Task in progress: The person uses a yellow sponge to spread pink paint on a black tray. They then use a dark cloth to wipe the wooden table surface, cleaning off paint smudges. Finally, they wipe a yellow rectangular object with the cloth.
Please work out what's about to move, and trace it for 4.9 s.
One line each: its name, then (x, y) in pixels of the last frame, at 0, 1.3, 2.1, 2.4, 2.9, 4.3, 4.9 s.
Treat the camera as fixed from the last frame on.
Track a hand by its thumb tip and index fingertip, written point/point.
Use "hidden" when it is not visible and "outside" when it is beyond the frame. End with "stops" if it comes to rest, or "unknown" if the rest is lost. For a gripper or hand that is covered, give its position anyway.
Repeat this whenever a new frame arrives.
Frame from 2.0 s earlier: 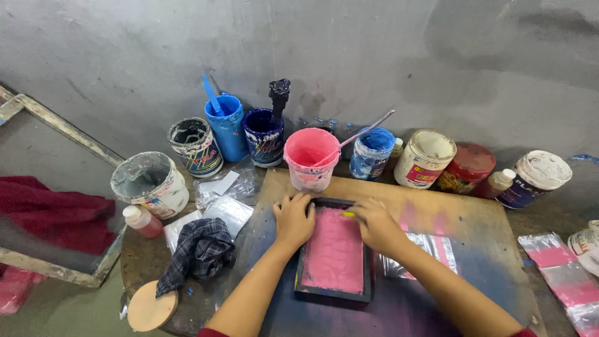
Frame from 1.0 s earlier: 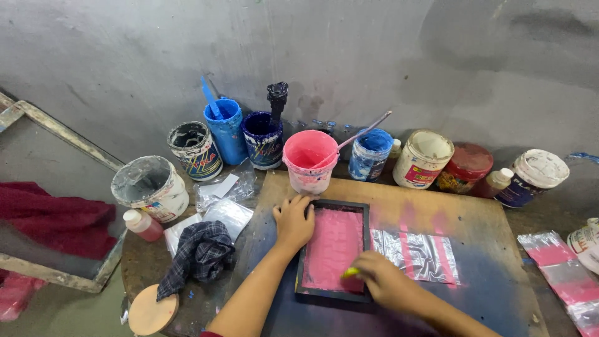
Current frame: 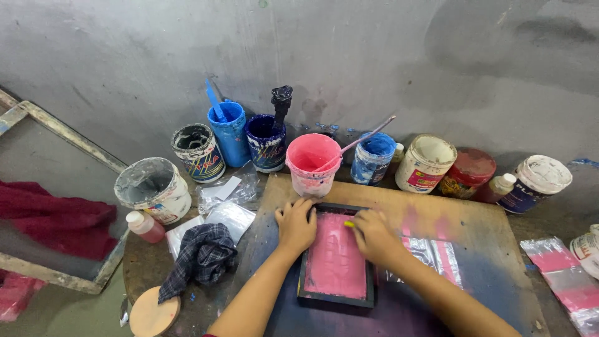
small yellow sponge squeegee: (350, 225) (331, 225) (331, 229) (322, 234) (329, 257) (344, 236) (350, 237)
right hand: (352, 229)/(350, 226) (339, 228)/(330, 227) (345, 232)/(325, 231) (337, 234)/(315, 231) (348, 258)/(324, 261) (355, 238)/(344, 237) (365, 241)/(344, 241)

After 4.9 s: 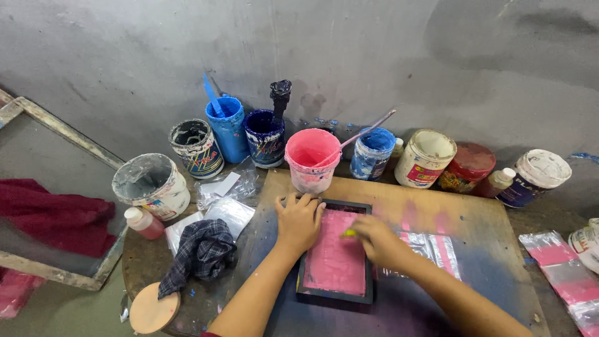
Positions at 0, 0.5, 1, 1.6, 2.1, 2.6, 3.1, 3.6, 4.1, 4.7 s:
small yellow sponge squeegee: (349, 233) (338, 256) (350, 224) (348, 257) (348, 248) (337, 226) (334, 276) (349, 221) (347, 271) (339, 251)
left hand: (321, 204)/(320, 204) (322, 205)/(318, 204) (321, 207)/(319, 204) (322, 205)/(317, 204) (321, 206)/(319, 203) (318, 259)/(313, 205) (311, 269)/(312, 208) (312, 270)/(314, 209) (306, 267)/(315, 208) (305, 268)/(314, 207)
right hand: (364, 237)/(343, 237) (350, 260)/(336, 256) (359, 229)/(351, 225) (364, 264)/(347, 255) (354, 251)/(345, 253) (343, 230)/(337, 227) (343, 283)/(334, 276) (357, 225)/(349, 222) (365, 272)/(346, 275) (356, 259)/(339, 253)

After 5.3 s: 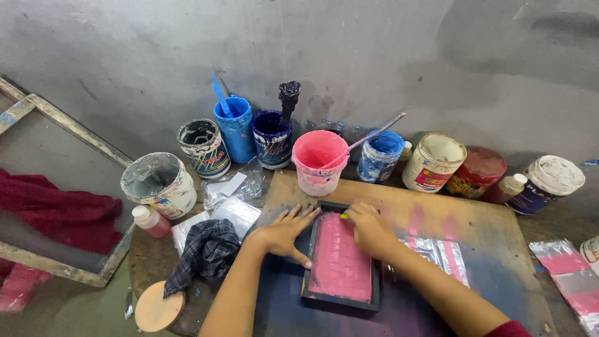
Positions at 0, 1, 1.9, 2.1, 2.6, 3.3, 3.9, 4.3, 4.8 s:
small yellow sponge squeegee: (344, 216) (325, 235) (331, 241) (330, 285) (329, 221) (345, 217) (349, 258) (355, 241) (357, 241)
right hand: (355, 222)/(346, 217) (341, 240)/(328, 235) (350, 249)/(332, 240) (347, 288)/(331, 285) (343, 226)/(331, 222) (356, 227)/(344, 223) (371, 264)/(345, 264) (364, 244)/(356, 244) (363, 246)/(356, 246)

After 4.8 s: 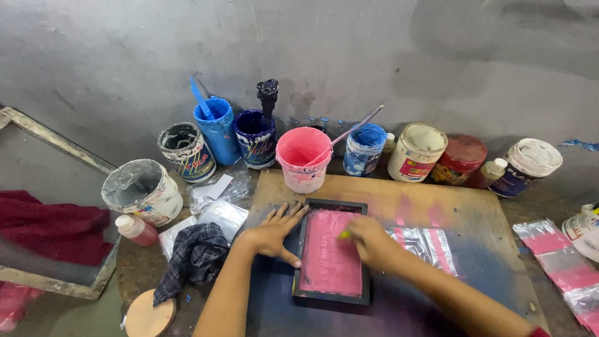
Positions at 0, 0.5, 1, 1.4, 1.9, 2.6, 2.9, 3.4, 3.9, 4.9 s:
small yellow sponge squeegee: (344, 234) (334, 271) (325, 214) (325, 269) (340, 214) (267, 196) stops
black screen tray with pink paint: (332, 251) (332, 251) (333, 251) (331, 250) (332, 253) (332, 252) (330, 254) (327, 249) (323, 246) (258, 251)
clear plastic strip with pink stripes: (418, 249) (418, 249) (418, 249) (418, 249) (418, 249) (418, 249) (409, 250) (398, 247) (397, 248) (377, 246)
left hand: (307, 270)/(306, 208) (301, 267)/(307, 206) (300, 267)/(307, 206) (300, 267)/(307, 207) (310, 263)/(305, 205) (308, 232)/(289, 239) (306, 232)/(286, 237) (304, 229)/(285, 236) (300, 225)/(282, 232) (237, 231)/(218, 241)
right hand: (352, 239)/(345, 239) (350, 274)/(334, 268) (333, 220)/(325, 219) (341, 271)/(323, 269) (338, 216)/(335, 206) (403, 202)/(396, 201) (443, 234)/(434, 230) (428, 249)/(422, 246) (429, 250)/(421, 245) (313, 294)/(293, 278)

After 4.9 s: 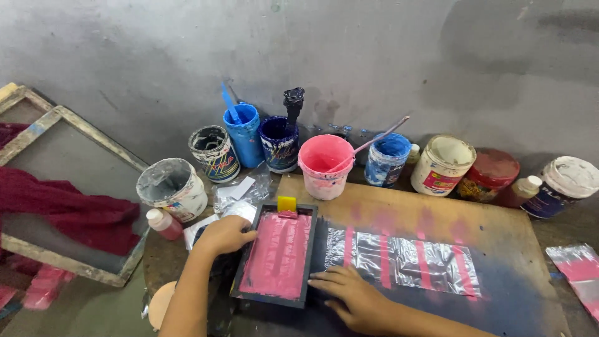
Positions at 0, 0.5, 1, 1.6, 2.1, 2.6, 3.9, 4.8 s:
black screen tray with pink paint: (276, 255) (276, 252) (296, 245) stops
clear plastic strip with pink stripes: (398, 261) (398, 261) (395, 261) (401, 262) (454, 276) outside outside outside
dark plaid cloth: (217, 262) (217, 262) (217, 262) (217, 262) (217, 262) hidden hidden (298, 230)
left hand: (257, 233)/(239, 242) (261, 227)/(245, 227) (327, 228)/(326, 219) (328, 230)/(328, 222) (354, 227)/(350, 219) (571, 231)/(576, 234) (539, 259)/(550, 258) (297, 252)/(283, 219)
right hand: (328, 303)/(309, 284) (398, 271)/(383, 260) (463, 253)/(462, 245) (469, 258)/(469, 254) (532, 301)/(532, 296) outside outside (314, 237)/(306, 209)

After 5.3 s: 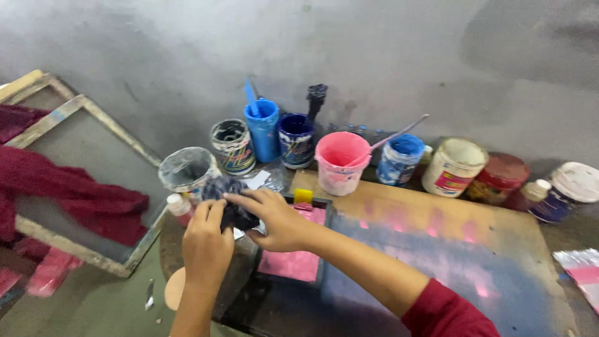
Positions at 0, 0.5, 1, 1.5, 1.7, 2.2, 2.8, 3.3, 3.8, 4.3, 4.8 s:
dark plaid cloth: (229, 202) (492, 172) (509, 230) (520, 227) (512, 231) (521, 232) (514, 234) (516, 219) (510, 229) (513, 259) (533, 275)
left hand: (224, 228)/(224, 201) (413, 263)/(429, 231) (438, 336)/(454, 333) (403, 253)/(403, 217) (418, 240)/(421, 214) (477, 244)/(489, 226) (459, 251)/(461, 240) (456, 219)/(458, 213) (453, 231)/(453, 224) (456, 267)/(457, 261) (477, 283)/(471, 275)
right hand: (249, 234)/(226, 196) (464, 198)/(459, 166) (476, 243)/(459, 237) (470, 224)/(456, 221) (468, 247)/(463, 239) (503, 246)/(500, 229) (531, 239)/(519, 225) (531, 236)/(519, 225) (525, 237)/(516, 225) stops

